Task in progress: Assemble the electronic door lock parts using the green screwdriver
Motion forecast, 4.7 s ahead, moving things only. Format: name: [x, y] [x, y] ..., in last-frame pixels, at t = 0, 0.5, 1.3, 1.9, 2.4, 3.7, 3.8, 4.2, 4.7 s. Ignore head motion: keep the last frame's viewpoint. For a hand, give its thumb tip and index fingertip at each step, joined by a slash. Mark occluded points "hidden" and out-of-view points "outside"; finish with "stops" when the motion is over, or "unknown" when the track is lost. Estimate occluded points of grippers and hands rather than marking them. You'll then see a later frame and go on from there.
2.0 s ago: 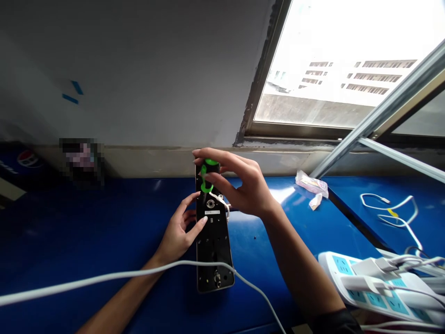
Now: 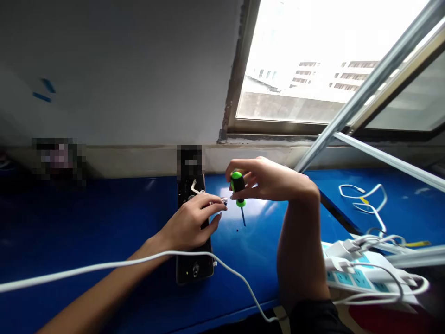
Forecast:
green and black screwdriver: [239, 193] [242, 193] [211, 175] [208, 177] [203, 188] [196, 193] stops
left hand: [219, 216]/[229, 210] [228, 219]/[233, 218] [193, 219]/[199, 210] [197, 218]/[199, 214] [198, 219]/[202, 211] [198, 219]/[201, 209] stops
right hand: [231, 198]/[229, 183] [236, 197]/[233, 184] [207, 178]/[208, 156] [207, 184]/[204, 158] [200, 200]/[187, 176] [196, 197]/[174, 173] [195, 198]/[178, 177] [196, 194]/[181, 175] [201, 192]/[185, 174]

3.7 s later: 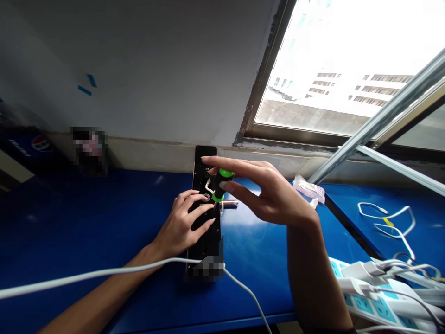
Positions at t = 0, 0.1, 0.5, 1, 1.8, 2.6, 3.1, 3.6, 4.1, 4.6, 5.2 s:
green and black screwdriver: [220, 187] [222, 188] [221, 186] [221, 186] [219, 184] [221, 184] [219, 187] [220, 189] [226, 187] [227, 186] [237, 178]
right hand: [220, 192]/[201, 166] [218, 192]/[204, 170] [219, 190]/[207, 169] [223, 188]/[211, 168] [230, 188]/[215, 163] [226, 188]/[208, 162] [222, 192]/[205, 170] [216, 199]/[207, 181] [217, 199]/[215, 181] [219, 198]/[221, 186] [225, 184]/[232, 172]

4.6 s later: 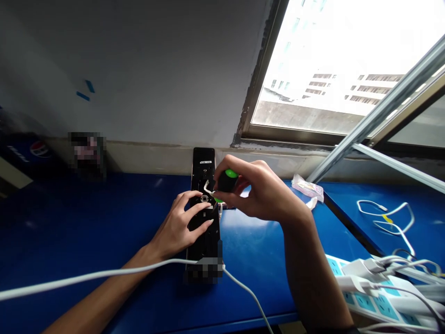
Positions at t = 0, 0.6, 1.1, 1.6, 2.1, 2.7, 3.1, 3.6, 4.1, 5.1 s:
green and black screwdriver: [224, 186] [233, 177] [237, 193] [232, 222] stops
left hand: [209, 219]/[210, 205] [209, 219]/[211, 205] [209, 218]/[211, 206] [208, 218]/[208, 207] [198, 205]/[193, 209] [190, 201]/[176, 216] [191, 201]/[184, 211] [192, 203]/[185, 213] [193, 203]/[187, 213] [194, 204]/[191, 211]
right hand: [217, 198]/[219, 186] [222, 184]/[229, 172] [237, 198]/[234, 193] [227, 228]/[226, 219] [241, 211]/[238, 208] [234, 208]/[226, 194] [235, 212]/[226, 195] [233, 214]/[224, 196] [234, 211]/[226, 194] [222, 216]/[234, 219]

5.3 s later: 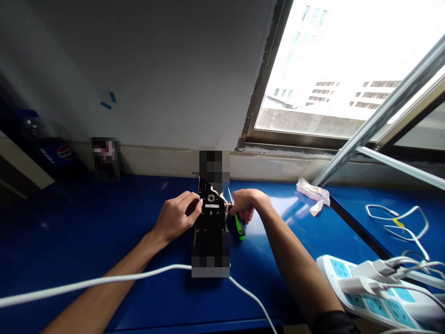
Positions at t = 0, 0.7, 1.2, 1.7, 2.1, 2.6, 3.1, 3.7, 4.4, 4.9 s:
green and black screwdriver: [238, 222] [258, 175] [248, 161] [252, 166] [253, 164] [252, 153] [246, 153] [246, 153] [244, 157] [249, 159]
black electronic door lock panel: [211, 213] [210, 213] [213, 218] [218, 229] [219, 233] stops
left hand: [201, 202]/[200, 205] [206, 201]/[203, 186] [207, 208]/[205, 185] [211, 219]/[213, 191] [212, 225]/[210, 188] [212, 212]/[210, 186] [217, 212]/[217, 192] [217, 198]/[218, 178] [225, 198]/[228, 186] [225, 201]/[229, 185]
right hand: [228, 216]/[232, 214] [254, 176]/[257, 169] [244, 165]/[242, 144] [249, 167]/[244, 152] [251, 166]/[245, 151] [249, 155]/[245, 139] [243, 153]/[238, 138] [232, 148]/[239, 131] [235, 155]/[227, 134] [238, 152]/[237, 145]

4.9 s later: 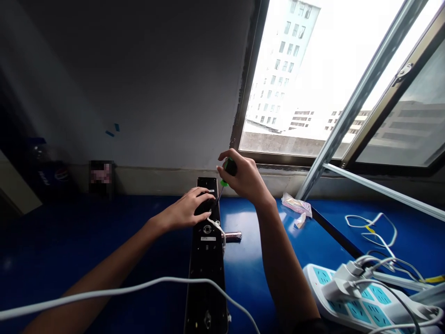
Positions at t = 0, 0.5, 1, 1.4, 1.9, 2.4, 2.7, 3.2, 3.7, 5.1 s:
green and black screwdriver: [227, 173] [227, 175] [229, 175] [228, 174] [229, 175] [228, 176] [228, 174] [227, 173] [227, 173] [300, 202]
left hand: [213, 214]/[217, 200] [212, 214]/[216, 199] [211, 215]/[215, 198] [210, 214]/[215, 198] [211, 216]/[214, 198] [210, 216]/[214, 197] [211, 216]/[214, 196] [213, 216]/[215, 196] [215, 215]/[218, 198] [258, 233]/[258, 238]
right hand: [220, 169]/[219, 164] [223, 173]/[218, 161] [225, 176]/[218, 161] [226, 176]/[217, 161] [224, 175]/[218, 163] [224, 175]/[217, 162] [222, 175]/[218, 161] [224, 177]/[218, 159] [224, 174]/[219, 161] [295, 204]/[295, 195]

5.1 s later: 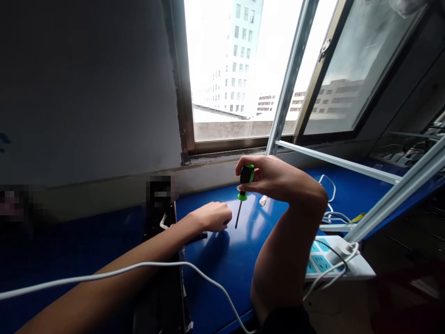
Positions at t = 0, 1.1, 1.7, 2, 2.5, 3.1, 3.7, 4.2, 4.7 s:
green and black screwdriver: [244, 186] [172, 192] [157, 196] [160, 197] [156, 194] [162, 195] stops
left hand: [222, 225]/[222, 230] [157, 236]/[167, 223] [163, 242]/[174, 222] stops
right hand: [240, 189]/[239, 181] [167, 197]/[164, 185] [142, 202]/[149, 190] [146, 194]/[142, 193] [147, 198]/[131, 185] [151, 194]/[143, 189] [149, 197]/[144, 190] [154, 199]/[139, 189] [148, 196]/[146, 189]

